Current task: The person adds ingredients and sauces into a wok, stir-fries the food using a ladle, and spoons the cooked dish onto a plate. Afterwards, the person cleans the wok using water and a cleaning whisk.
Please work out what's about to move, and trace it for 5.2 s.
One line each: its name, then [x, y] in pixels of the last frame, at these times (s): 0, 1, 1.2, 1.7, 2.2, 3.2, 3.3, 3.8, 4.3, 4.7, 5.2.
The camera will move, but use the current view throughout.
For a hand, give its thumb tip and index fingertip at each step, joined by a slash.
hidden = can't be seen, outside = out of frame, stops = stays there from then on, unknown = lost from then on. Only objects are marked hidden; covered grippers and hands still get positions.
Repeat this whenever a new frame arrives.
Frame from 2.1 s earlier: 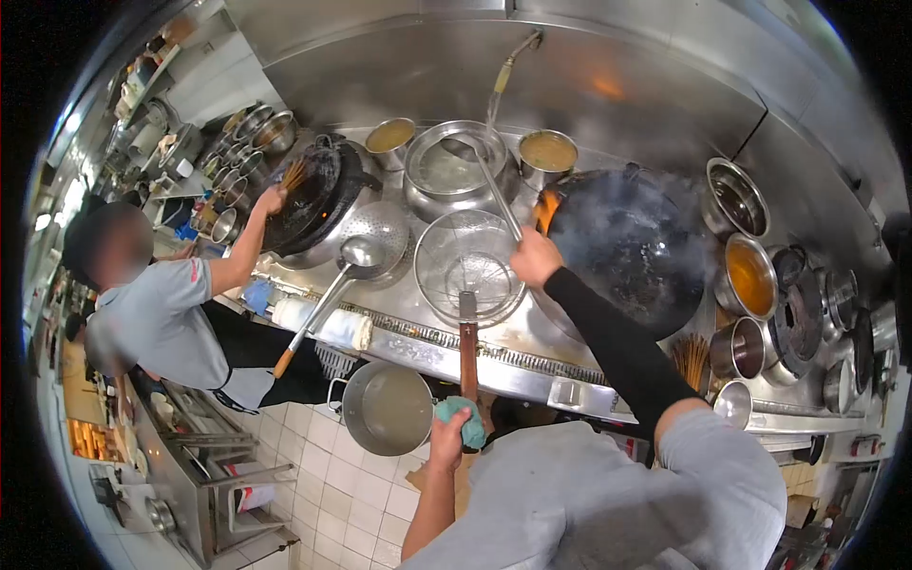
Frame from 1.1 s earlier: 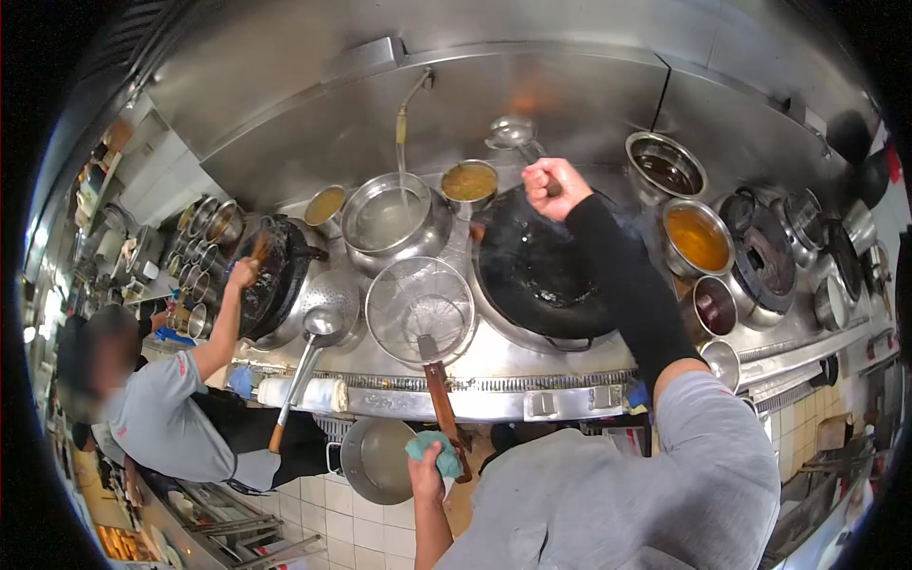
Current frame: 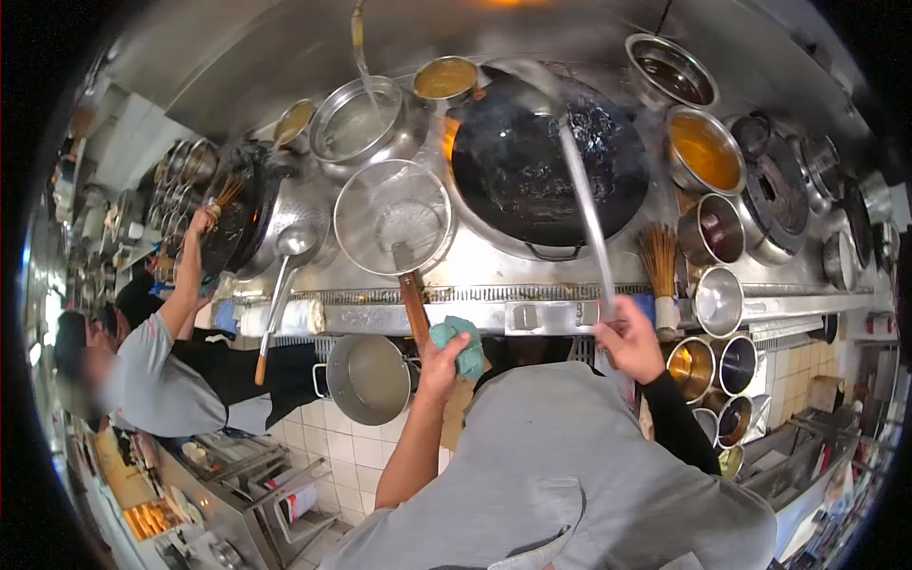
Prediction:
long steel ladle: [576, 171] [429, 247] stops
teal cloth: [460, 346] [432, 368] [458, 335] [546, 259] [544, 255] [544, 251] [545, 251] [547, 248] [548, 248] [548, 246] [530, 258]
bamboo cleaning whisk: [660, 278] [660, 278] [660, 263] [676, 211] [540, 128] [614, 128] [567, 108] [598, 144] [620, 166] [525, 159] [681, 150]
large black wok: [549, 161] [549, 161] [549, 161] [549, 161] [553, 149] [552, 146] [555, 147] [555, 145] [555, 145] [555, 142] [552, 149]
left hand: [465, 335]/[463, 328] [429, 357]/[430, 350] [450, 322]/[464, 320] [539, 229]/[552, 248] [543, 238]/[548, 241] [544, 234]/[548, 237] [545, 234]/[550, 237] [547, 232]/[548, 234] [546, 230]/[550, 234] [548, 226]/[553, 230] [529, 239]/[532, 242]
right hand: [597, 322]/[600, 305] [618, 289]/[616, 276] [658, 304]/[676, 282] [688, 286]/[712, 247] [544, 150]/[553, 144] [626, 154]/[629, 153] [583, 140]/[585, 123] [615, 166]/[615, 161] [638, 186]/[641, 182] [544, 198]/[545, 177] [703, 200]/[707, 169]

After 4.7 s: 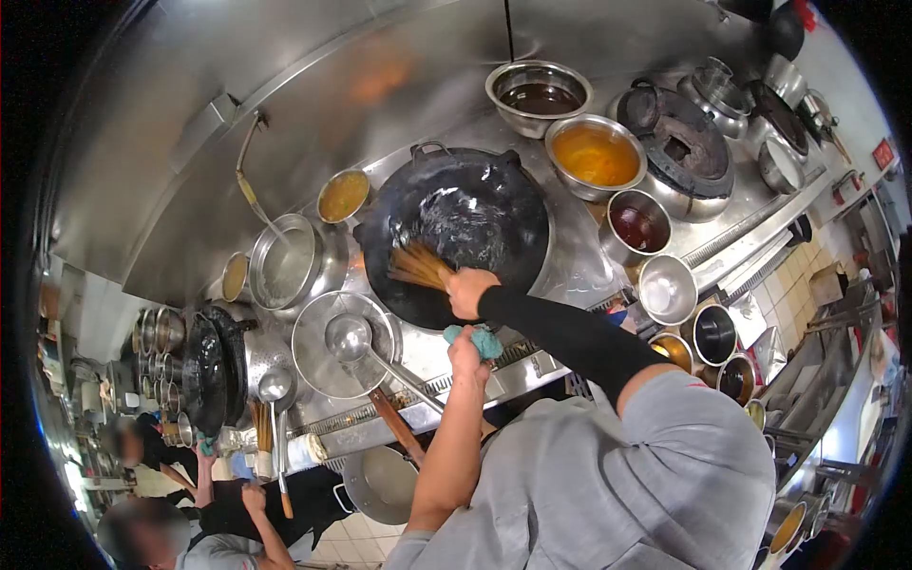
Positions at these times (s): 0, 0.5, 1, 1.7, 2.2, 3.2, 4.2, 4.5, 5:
teal cloth: [477, 341] [464, 359] [456, 379] [469, 345] [489, 346] [484, 358] stops
bamboo cleaning whisk: [429, 271] [554, 199] [603, 294] [531, 298] [488, 245] [467, 210] [524, 171] [470, 232] [493, 156]
large black wok: [455, 237] [453, 246] [453, 265] [474, 216] [494, 210] [452, 265] stops
left hand: [470, 324]/[477, 325] [457, 344]/[460, 346] [457, 365]/[451, 369] [480, 334]/[441, 322] [500, 341]/[462, 319] [480, 348]/[473, 353] [482, 349]/[473, 352] stops
right hand: [456, 301]/[452, 280] [593, 241]/[587, 207] [626, 321]/[622, 308] [585, 333]/[575, 308] [533, 284]/[529, 254] [470, 233]/[478, 227] [528, 201]/[531, 183] [469, 271]/[476, 261] [490, 201]/[500, 191]

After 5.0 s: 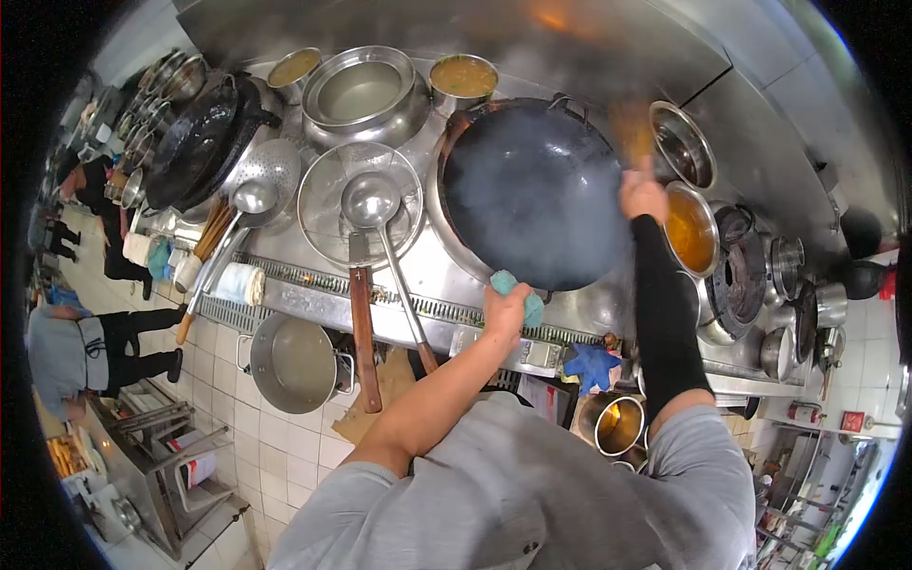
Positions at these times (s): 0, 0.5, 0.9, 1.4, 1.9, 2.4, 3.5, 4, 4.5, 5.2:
long steel ladle: [390, 259] [390, 259] [390, 259] [390, 259] [390, 259] [390, 259] [390, 259] [390, 259] [371, 283] [382, 114]
teal cloth: [519, 298] [519, 294] [516, 290] [516, 290] [501, 294] [441, 333] [461, 334] [462, 352] [436, 365] [436, 365]
bamboo cleaning whisk: [636, 142] [682, 158] [491, 218] [586, 168] [698, 198] [632, 299] [627, 322] stops
left hand: [525, 287]/[518, 284] [522, 283]/[517, 284] [526, 278]/[518, 274] [532, 278]/[520, 275] [512, 276]/[502, 278] [469, 330]/[435, 313] [481, 356]/[456, 317] [474, 387]/[438, 346] [325, 431]/[309, 411] [297, 384]/[292, 380]
right hand: [630, 173]/[638, 173] [677, 181]/[691, 169] [521, 245]/[517, 226] [588, 200]/[593, 207] [697, 232]/[710, 217] [635, 331]/[653, 315] [528, 400]/[529, 396] [517, 414]/[525, 409] [389, 398]/[380, 397] [375, 170]/[379, 156]

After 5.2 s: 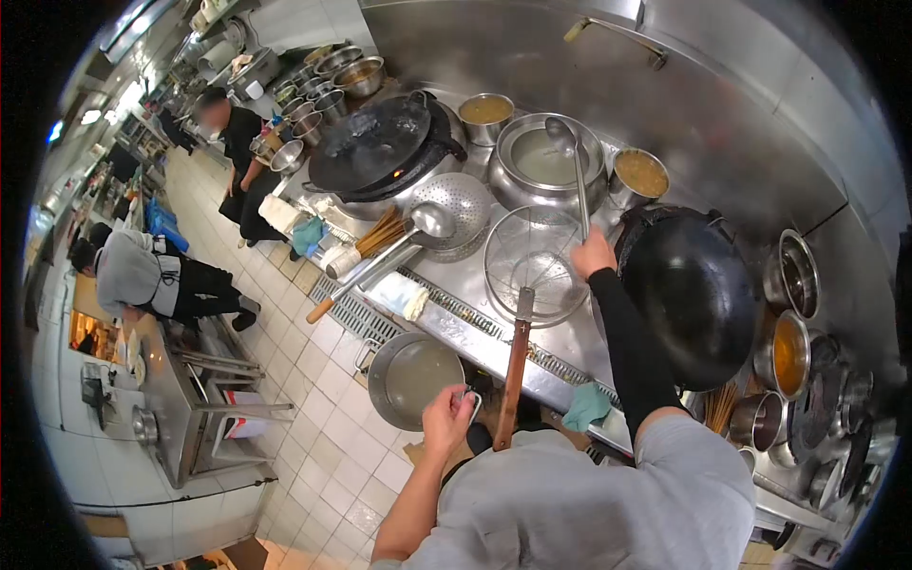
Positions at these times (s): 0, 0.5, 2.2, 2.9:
long steel ladle: [580, 185] [597, 218] [558, 287] [546, 356]
left hand: [471, 398]/[462, 392] [534, 284]/[523, 280] [524, 370]/[517, 367] [541, 417]/[527, 395]
right hand: [585, 240]/[591, 230] [626, 275]/[617, 262] [569, 322]/[574, 313] [537, 374]/[539, 365]

